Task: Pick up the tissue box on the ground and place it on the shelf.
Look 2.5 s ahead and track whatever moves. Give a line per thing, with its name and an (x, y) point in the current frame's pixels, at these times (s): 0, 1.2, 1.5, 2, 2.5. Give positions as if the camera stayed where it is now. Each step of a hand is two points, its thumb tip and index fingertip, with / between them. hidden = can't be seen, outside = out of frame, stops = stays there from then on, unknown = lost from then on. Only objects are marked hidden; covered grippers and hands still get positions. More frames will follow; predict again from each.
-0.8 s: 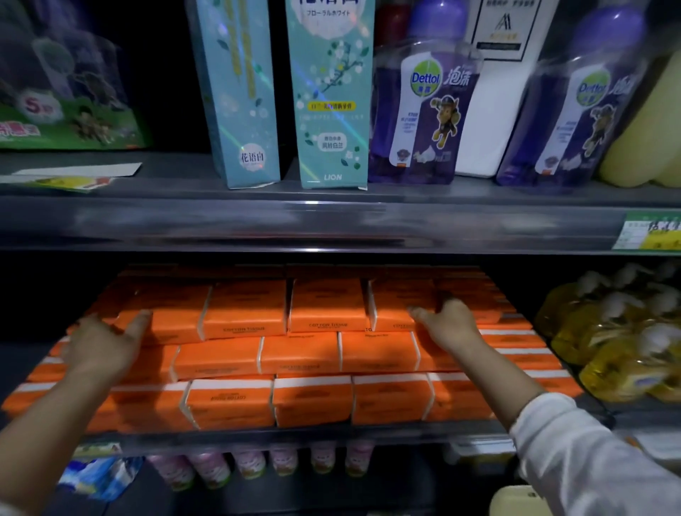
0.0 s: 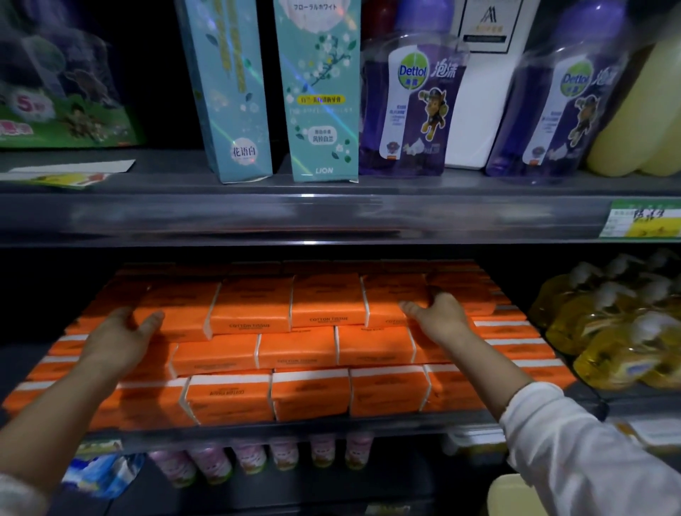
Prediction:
left hand: (161, 313)/(131, 310) (182, 329)/(232, 291) (191, 334)/(230, 293) (301, 436)/(318, 389) (264, 439)/(307, 390)
right hand: (400, 299)/(423, 302) (368, 329)/(356, 280) (364, 333)/(352, 264) (391, 415)/(381, 380) (397, 412)/(380, 381)

